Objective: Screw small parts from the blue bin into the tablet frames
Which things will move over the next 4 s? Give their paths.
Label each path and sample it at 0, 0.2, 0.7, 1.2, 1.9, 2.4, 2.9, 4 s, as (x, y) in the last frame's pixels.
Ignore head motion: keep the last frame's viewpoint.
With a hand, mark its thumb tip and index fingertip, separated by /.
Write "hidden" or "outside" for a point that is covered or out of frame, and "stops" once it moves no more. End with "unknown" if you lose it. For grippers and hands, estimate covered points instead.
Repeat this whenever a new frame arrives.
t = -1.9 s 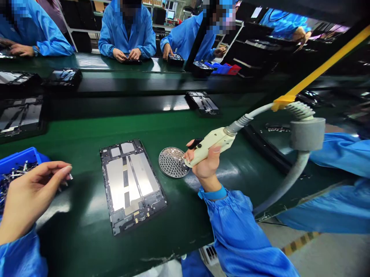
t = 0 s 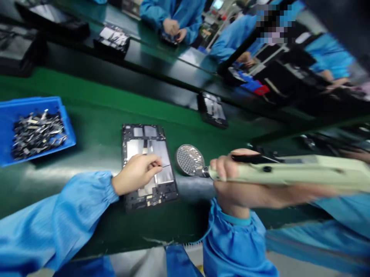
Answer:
cream electric screwdriver: hidden (271, 158) (256, 153) (254, 152) (253, 153) (248, 149) (241, 142) (137, 89)
small metal bracket: (165, 166) (163, 162) (158, 163) (158, 160) (134, 126) (129, 121) (128, 126) (129, 127)
left hand: (160, 167)/(161, 169) (159, 163)/(159, 167) (157, 161)/(159, 164) (156, 162)/(152, 162) (136, 127)/(130, 124) (128, 119)/(124, 123) (123, 125)/(125, 127) (124, 126)/(128, 130)

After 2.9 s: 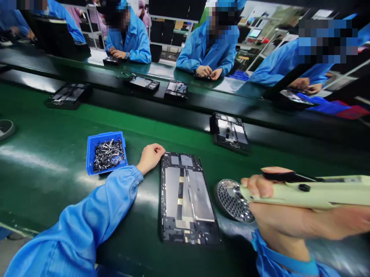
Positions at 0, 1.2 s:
cream electric screwdriver: (312, 193) (181, 127)
right hand: outside/(293, 179) (181, 124)/(166, 132)

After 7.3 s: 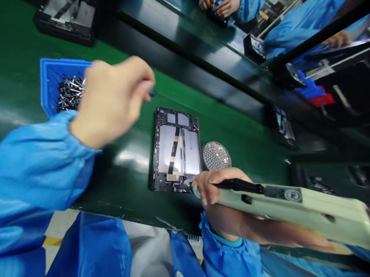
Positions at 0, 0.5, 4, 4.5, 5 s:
cream electric screwdriver: (283, 206) outside hidden hidden (303, 162)
small metal bracket: (151, 93) (188, 152) (149, 106) (153, 105) (154, 108)
left hand: (150, 84)/(150, 87) (189, 153)/(188, 152) (147, 101)/(150, 101) (153, 106)/(148, 106) (155, 108)/(151, 108)
right hand: (343, 246)/(214, 183) outside/(311, 173) unknown

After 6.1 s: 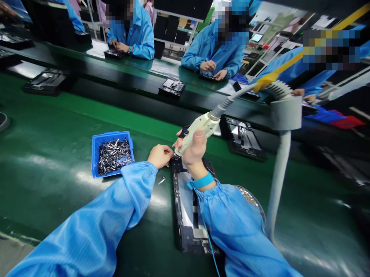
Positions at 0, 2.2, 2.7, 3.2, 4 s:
cream electric screwdriver: (197, 132) outside outside (368, 231) (357, 228)
black tablet frame: (243, 138) (212, 111) (193, 210) (204, 213) (204, 213)
left hand: (171, 155)/(173, 158) (212, 106)/(199, 104) (167, 205)/(157, 181) unknown
right hand: (200, 128)/(180, 135) outside/(327, 210) outside/(311, 206) outside/(300, 203) outside/(296, 203)

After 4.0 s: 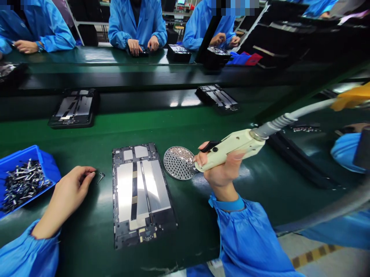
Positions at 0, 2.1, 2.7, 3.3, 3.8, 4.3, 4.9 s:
cream electric screwdriver: (230, 149) (274, 182) (230, 160) (221, 160) hidden hidden (111, 123)
small metal bracket: (101, 177) (147, 195) (133, 170) (125, 168) (113, 150) (120, 151) (122, 150)
left hand: (92, 173)/(93, 172) (147, 190)/(154, 193) (130, 170)/(129, 170) (128, 165)/(126, 168) (114, 149)/(111, 151) (117, 151)/(120, 151) (120, 150)/(124, 152)
right hand: (237, 151)/(202, 148) (298, 200)/(222, 173) (253, 166)/(200, 155) (237, 166)/(193, 157) unknown

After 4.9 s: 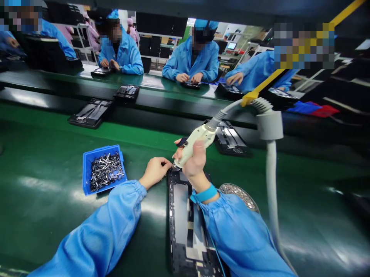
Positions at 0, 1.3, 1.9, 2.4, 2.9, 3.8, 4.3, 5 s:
cream electric screwdriver: (194, 145) outside (266, 230) (298, 231) (338, 233) (292, 199) (289, 197) outside
black tablet frame: (191, 223) (187, 209) (145, 122) (122, 117) stops
black tablet frame: (230, 138) (230, 138) (230, 138) (222, 128) (214, 154) (195, 214) stops
left hand: (169, 164)/(172, 168) (191, 244)/(206, 229) (158, 140)/(161, 132) (195, 128)/(189, 124) unknown
right hand: (199, 138)/(177, 143) outside/(317, 182) (265, 257)/(231, 221) unknown

